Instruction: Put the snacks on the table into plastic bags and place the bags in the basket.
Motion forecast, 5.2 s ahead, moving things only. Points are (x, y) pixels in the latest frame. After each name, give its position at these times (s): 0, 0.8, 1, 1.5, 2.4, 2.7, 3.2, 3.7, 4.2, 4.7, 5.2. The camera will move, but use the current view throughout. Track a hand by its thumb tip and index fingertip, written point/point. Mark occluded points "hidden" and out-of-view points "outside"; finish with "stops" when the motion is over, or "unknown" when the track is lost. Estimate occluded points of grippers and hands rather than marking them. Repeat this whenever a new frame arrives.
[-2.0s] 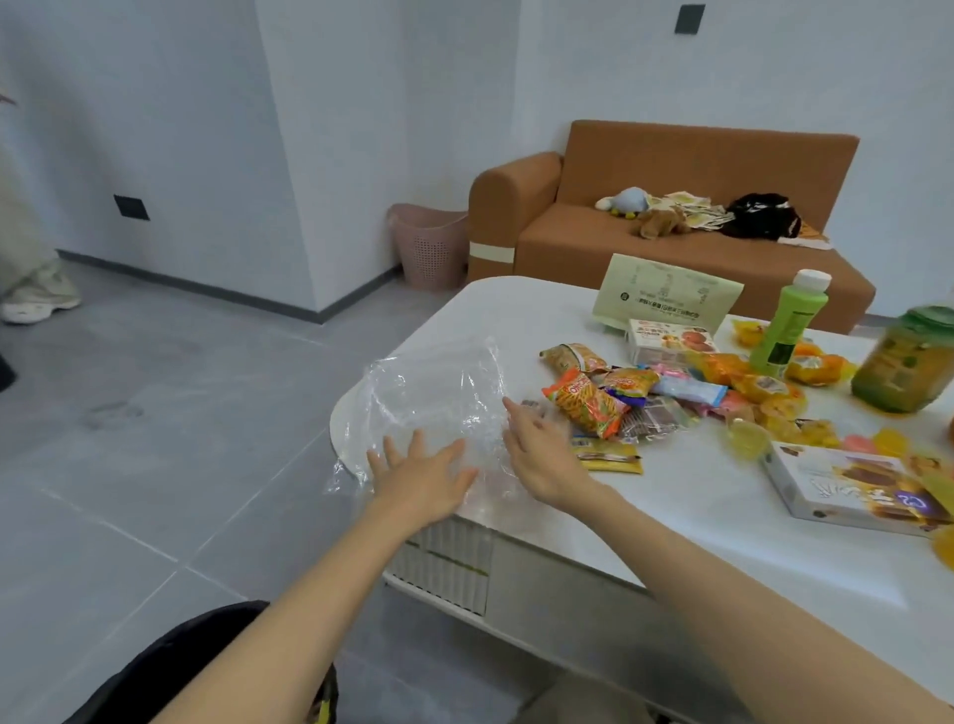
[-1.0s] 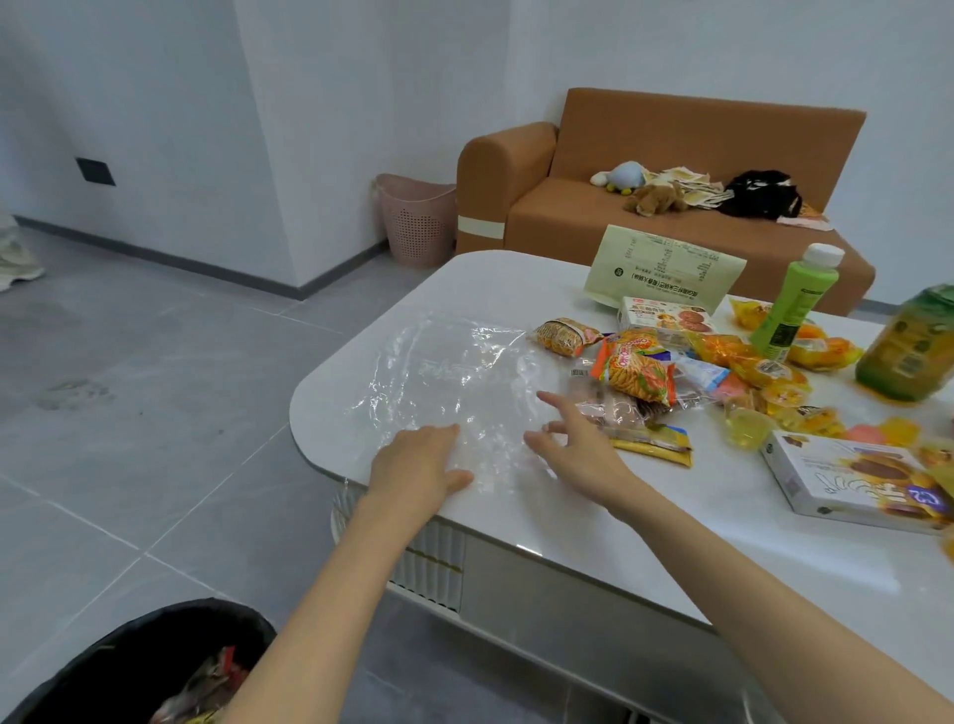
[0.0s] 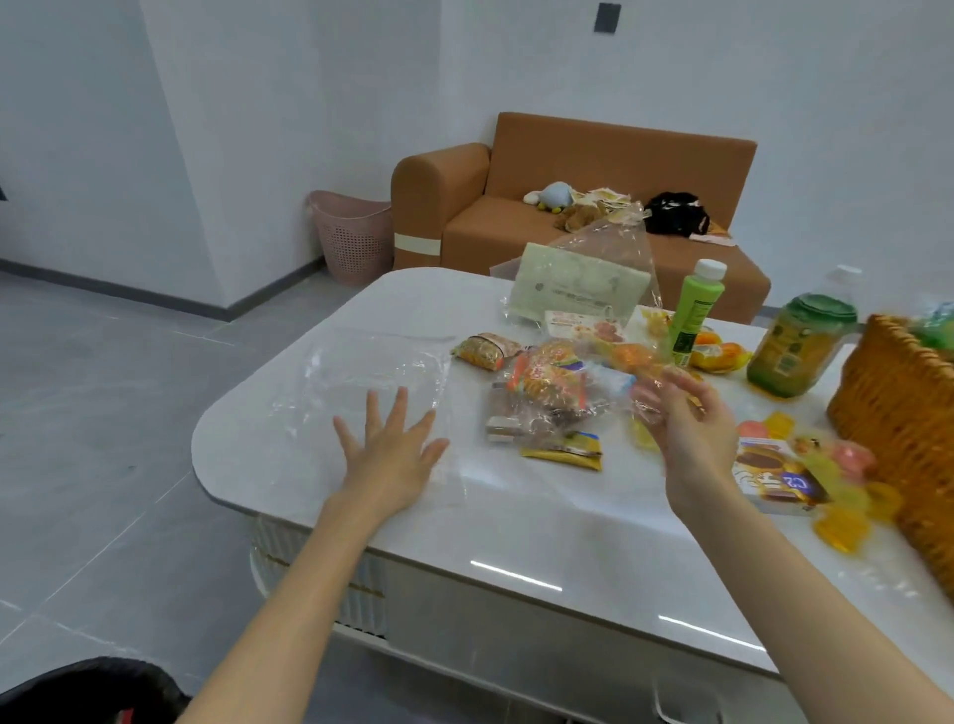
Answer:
clear plastic bag: (574, 321) (604, 493) (635, 461) (687, 482) (758, 499) (775, 568) (758, 544) (693, 498) (673, 536) (660, 544) (697, 532)
orange jelly cup: (841, 527) (841, 527) (841, 527) (841, 527) (841, 527) (841, 527) (841, 527) hidden hidden hidden (815, 575)
left hand: (441, 433)/(432, 404) (501, 495)/(499, 435) (550, 442)/(548, 404) (586, 408)/(604, 420) (663, 385)/(637, 384) (723, 413)/(719, 427) (681, 394)/(634, 397) (600, 402)/(594, 425) (616, 408)/(607, 425) (604, 401)/(591, 429) (593, 416)/(604, 442)
right hand: (667, 376)/(665, 371) (740, 485)/(737, 467) (748, 481)/(721, 455) (717, 490)/(701, 420) (708, 517)/(686, 441) (772, 642)/(707, 473) (702, 521)/(709, 425) (816, 494)/(825, 451) (839, 512)/(854, 463) (858, 532)/(850, 512) (787, 512)/(775, 499)

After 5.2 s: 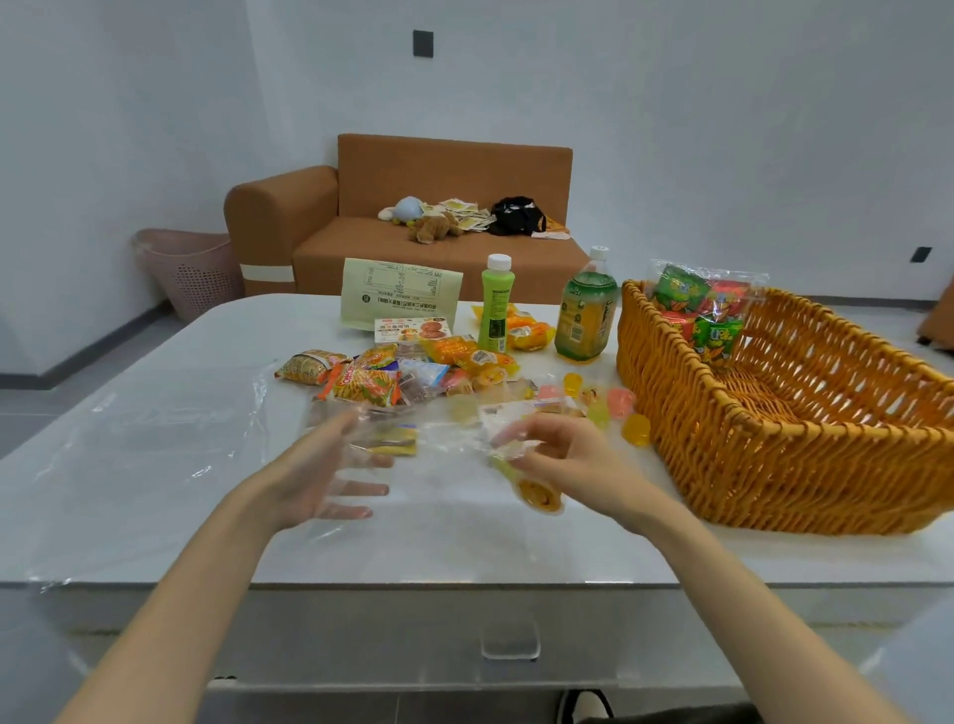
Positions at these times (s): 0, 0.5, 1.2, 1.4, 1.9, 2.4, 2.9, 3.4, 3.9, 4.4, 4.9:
clear plastic bag: (455, 485) (470, 489) (441, 505) (440, 512) (441, 517) (419, 509) (402, 496) (384, 490) (385, 482) (408, 493) (429, 493)
orange jelly cup: (540, 494) (412, 519) (352, 528) (352, 528) (352, 528) (352, 528) (327, 525) (332, 515) (340, 519) (340, 522) (368, 522)
pale green jelly cup: (510, 467) (424, 477) (383, 496) (383, 496) (383, 496) (383, 496) (350, 491) (347, 481) (364, 487) (365, 490) (388, 488)
pale green jelly cup: (462, 406) (462, 406) (462, 406) (462, 406) (449, 412) (459, 400) (514, 422) (462, 427) (366, 454) (400, 510) (424, 505)
left hand: (363, 407)/(389, 428) (394, 416)/(419, 438) (365, 425)/(360, 452) (379, 423)/(375, 434) (382, 423)/(384, 433) (354, 418)/(358, 427) (327, 420)/(334, 432) (307, 425)/(325, 442) (331, 420)/(350, 436) (358, 446)/(359, 446) (374, 442)/(369, 441)
right hand: (505, 449)/(495, 441) (445, 445)/(426, 435) (481, 387)/(476, 376) (456, 401)/(456, 372) (436, 421)/(449, 384) (440, 413)/(452, 382) (490, 433)/(501, 416) (440, 453)/(442, 409) (366, 474)/(380, 434) (455, 438)/(456, 440) (498, 447)/(499, 454)

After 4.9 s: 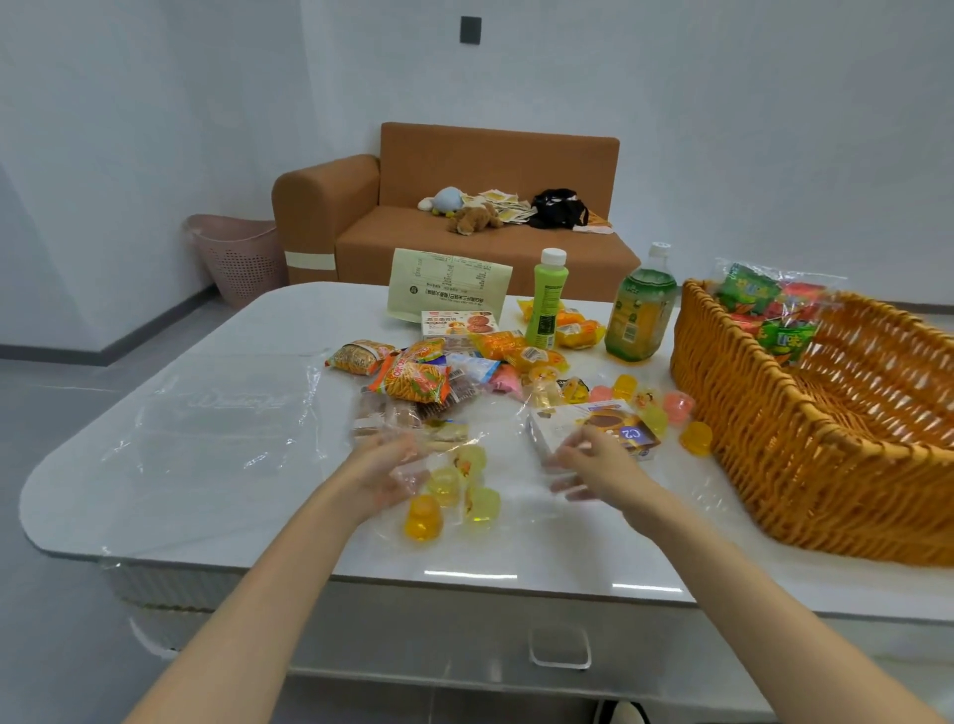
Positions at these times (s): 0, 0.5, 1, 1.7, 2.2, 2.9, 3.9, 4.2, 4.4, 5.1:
clear plastic bag: (484, 493) (509, 415) (473, 435) (477, 432) (481, 378) (498, 400) (506, 427) (482, 427) (482, 432) (480, 444)
white and purple biscuit box: (599, 428) (599, 428) (599, 428) (599, 428) (599, 428) (599, 428) (519, 429) (506, 429) stops
orange jelly cup: (423, 518) (560, 474) (509, 483) (529, 497) (528, 452) (548, 471) (528, 492) stops
pale green jelly cup: (444, 485) (527, 460) (509, 469) (523, 466) (518, 426) (527, 438) hidden hidden hidden (495, 482)
pale green jelly cup: (481, 505) (494, 455) (429, 489) (455, 498) (442, 452) (452, 468) hidden hidden hidden (435, 491)
pale green jelly cup: (470, 460) (469, 470) (468, 483) (488, 491) (478, 445) (488, 465) hidden hidden hidden (470, 492)
pink jelly cup: (601, 394) (601, 394) (601, 394) (601, 394) (601, 394) (601, 394) (601, 394) (601, 394) (598, 384) (585, 344)
left hand: (430, 437)/(424, 435) (482, 391)/(449, 336) (457, 349)/(457, 357) (455, 454)/(458, 463) (402, 392)/(425, 395) (413, 392)/(437, 387) (562, 470)/(553, 415) (541, 446)/(520, 410) (536, 428)/(522, 410) (457, 366)/(449, 337)
right hand: (557, 450)/(559, 457) (552, 313)/(532, 318) (512, 434)/(509, 421) (547, 439)/(535, 461) (563, 391)/(555, 411) (566, 406)/(588, 432) (570, 440)/(554, 429) (588, 409)/(570, 389) (568, 386)/(568, 363) (573, 383)/(587, 364)

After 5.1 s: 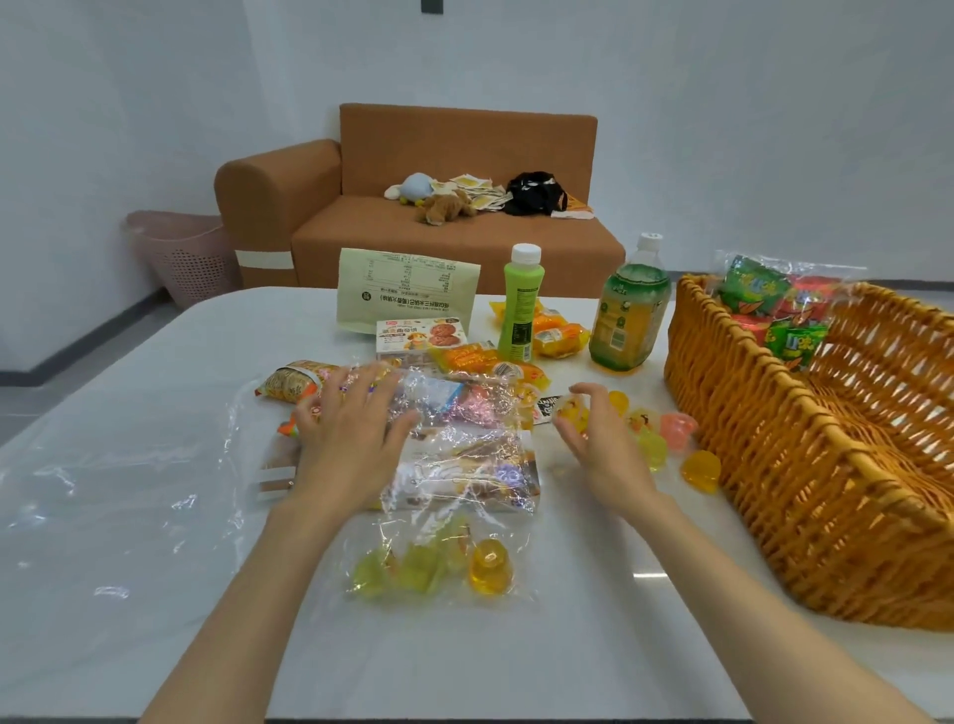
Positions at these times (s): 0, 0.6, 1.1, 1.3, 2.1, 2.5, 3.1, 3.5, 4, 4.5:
clear plastic bag: (440, 500) (439, 507) (432, 554) (428, 545) (470, 531) (463, 534) (454, 524) (452, 516) (445, 519) (441, 512)
pink jelly cup: (567, 379) (545, 326) (462, 419) (432, 541) hidden hidden (441, 525) stops
yellow jelly cup with cartoon lid: (572, 415) (488, 314) (417, 500) (401, 537) stops
yellow jelly cup: (517, 406) (517, 406) (517, 406) (517, 406) (517, 406) (517, 400) (534, 414) (556, 369) (510, 361) (490, 357)
left hand: (407, 403)/(398, 365) (435, 394)/(444, 387) (426, 451)/(439, 448) (409, 440)/(422, 440) (522, 470)/(507, 427) (519, 471)/(493, 455) (503, 434)/(480, 420) (397, 411)/(397, 390) (380, 406)/(380, 389) (381, 392)/(391, 380)
right hand: (554, 412)/(570, 386) (484, 331)/(483, 277) (430, 444)/(404, 424) (439, 404)/(437, 408) (563, 381)/(549, 361) (522, 396)/(511, 376) (519, 407)/(519, 396) (540, 338)/(536, 330) (507, 322)/(495, 314) (481, 320)/(471, 313)

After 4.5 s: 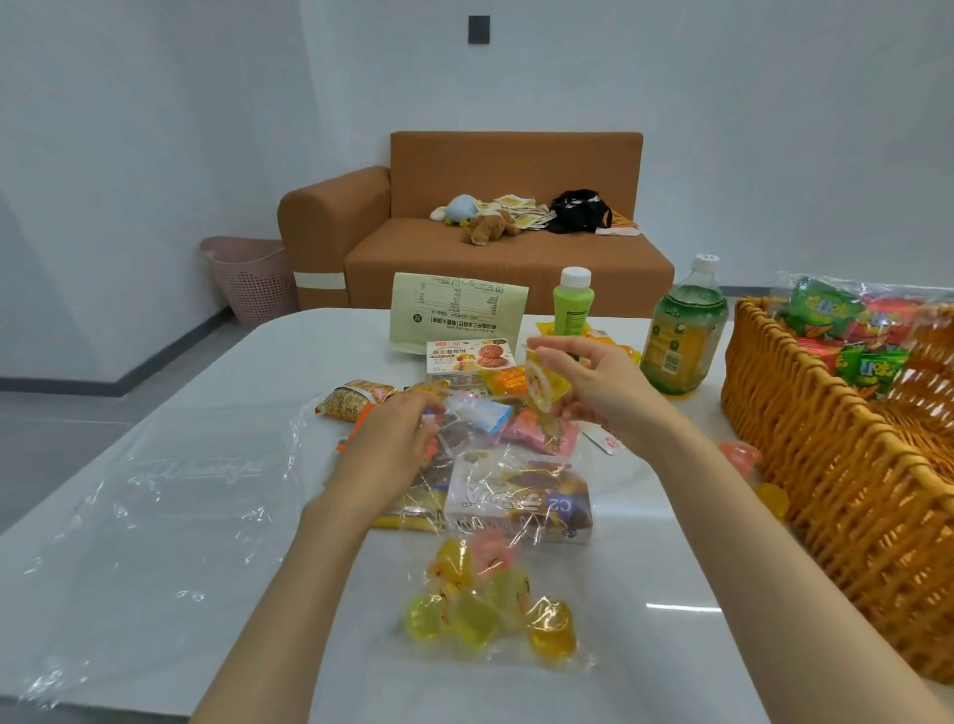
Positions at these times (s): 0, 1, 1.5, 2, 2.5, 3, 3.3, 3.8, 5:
clear plastic bag: (492, 537) (485, 543) (487, 515) (484, 484) (493, 522) (508, 517) (517, 514) (518, 526) (515, 609)
orange jelly cup: (550, 628) (549, 642) (542, 626) (546, 600) (548, 609) outside stops
pale green jelly cup: (428, 615) (422, 636) (420, 607) (420, 574) hidden hidden hidden hidden hidden
pale green jelly cup: (474, 620) (462, 634) (463, 613) (464, 580) hidden hidden hidden hidden hidden
pink jelly cup: (490, 552) (489, 557) (493, 544) (489, 521) hidden hidden hidden hidden (484, 661)
yellow jelly cup with cartoon lid: (452, 564) (451, 573) (448, 554) (446, 523) hidden hidden hidden hidden hidden
yellow jelly cup: (543, 384) (499, 461) (518, 517) (516, 499) hidden hidden hidden hidden (521, 638)
yellow jelly cup: (675, 431) (675, 431) (675, 431) (675, 431) (675, 431) (675, 431) (675, 431) (662, 453) (670, 526)
left hand: (435, 416)/(445, 403) (436, 412)/(440, 421) (414, 378)/(417, 383) (408, 349)/(404, 346) (566, 456)/(559, 415) (570, 476)/(547, 441) (587, 464)/(552, 418) (575, 474)/(578, 437) (544, 691)/(518, 491)
right hand: (535, 348)/(524, 341) (485, 432)/(476, 428) (525, 429)/(552, 433) (535, 407)/(548, 402) (647, 428)/(644, 398) (670, 455)/(703, 412) (647, 432)/(679, 405) (650, 447)/(650, 421) (658, 521)/(660, 500)

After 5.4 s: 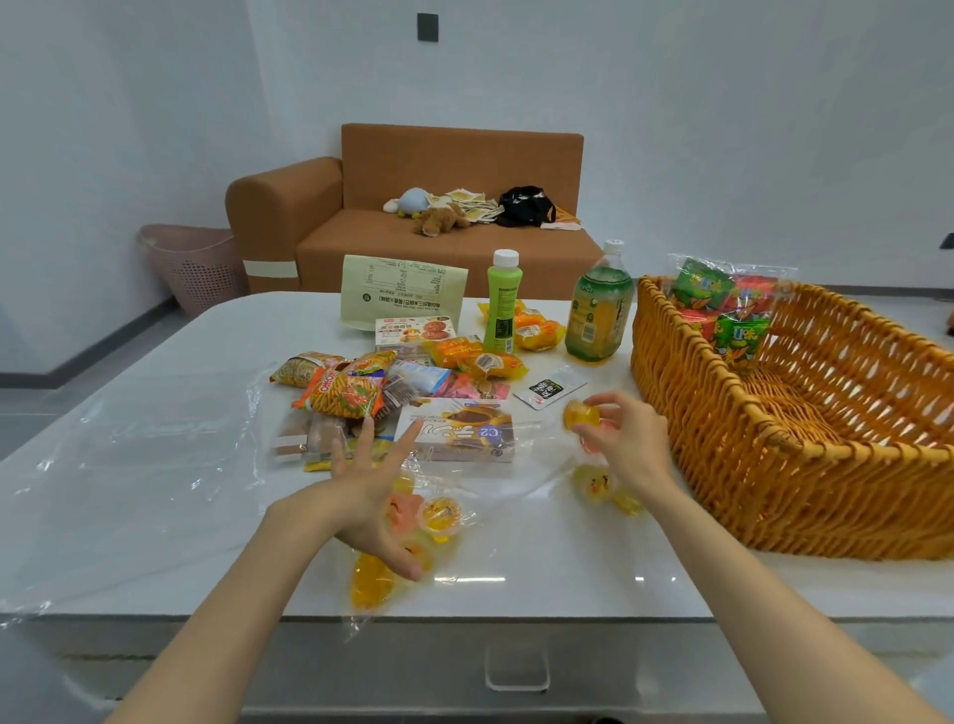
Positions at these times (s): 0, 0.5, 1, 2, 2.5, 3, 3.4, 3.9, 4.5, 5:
clear plastic bag: (440, 508) (425, 512) (425, 514) (419, 517) (426, 514) (422, 513) (424, 514) (409, 507) (425, 514) (429, 517)
pink jelly cup: (593, 437) (555, 459) (560, 474) (423, 490) (428, 487) (428, 487) (428, 487) (428, 471) (440, 485) (444, 483)
yellow jelly cup: (580, 417) (541, 422) (536, 443) hidden hidden hidden hidden (399, 482) (416, 483) (424, 475)
orange jelly cup: (628, 499) (628, 499) (628, 499) (628, 499) (628, 499) (628, 499) (628, 499) (628, 499) (628, 499) (583, 450)
pale green jelly cup: (593, 484) (593, 484) (593, 484) (593, 484) (583, 474) (594, 452) (563, 439) (511, 475) (489, 518) (490, 516)
left hand: (426, 575)/(415, 421) (477, 468)/(476, 463) (468, 467)/(454, 456) (461, 465)/(460, 466) (464, 465)/(466, 456) (453, 478)/(448, 463) (449, 461)/(446, 443) (392, 411)/(402, 399) (436, 440)/(445, 424) (434, 433)/(426, 393)
right hand: (570, 423)/(582, 401) (546, 433)/(540, 411) (531, 449)/(533, 426) (583, 423)/(584, 409) (555, 491)/(570, 457) (561, 456)/(587, 433) (529, 459)/(550, 450) (449, 425)/(453, 448) (535, 444)/(520, 438) (567, 437)/(572, 424)

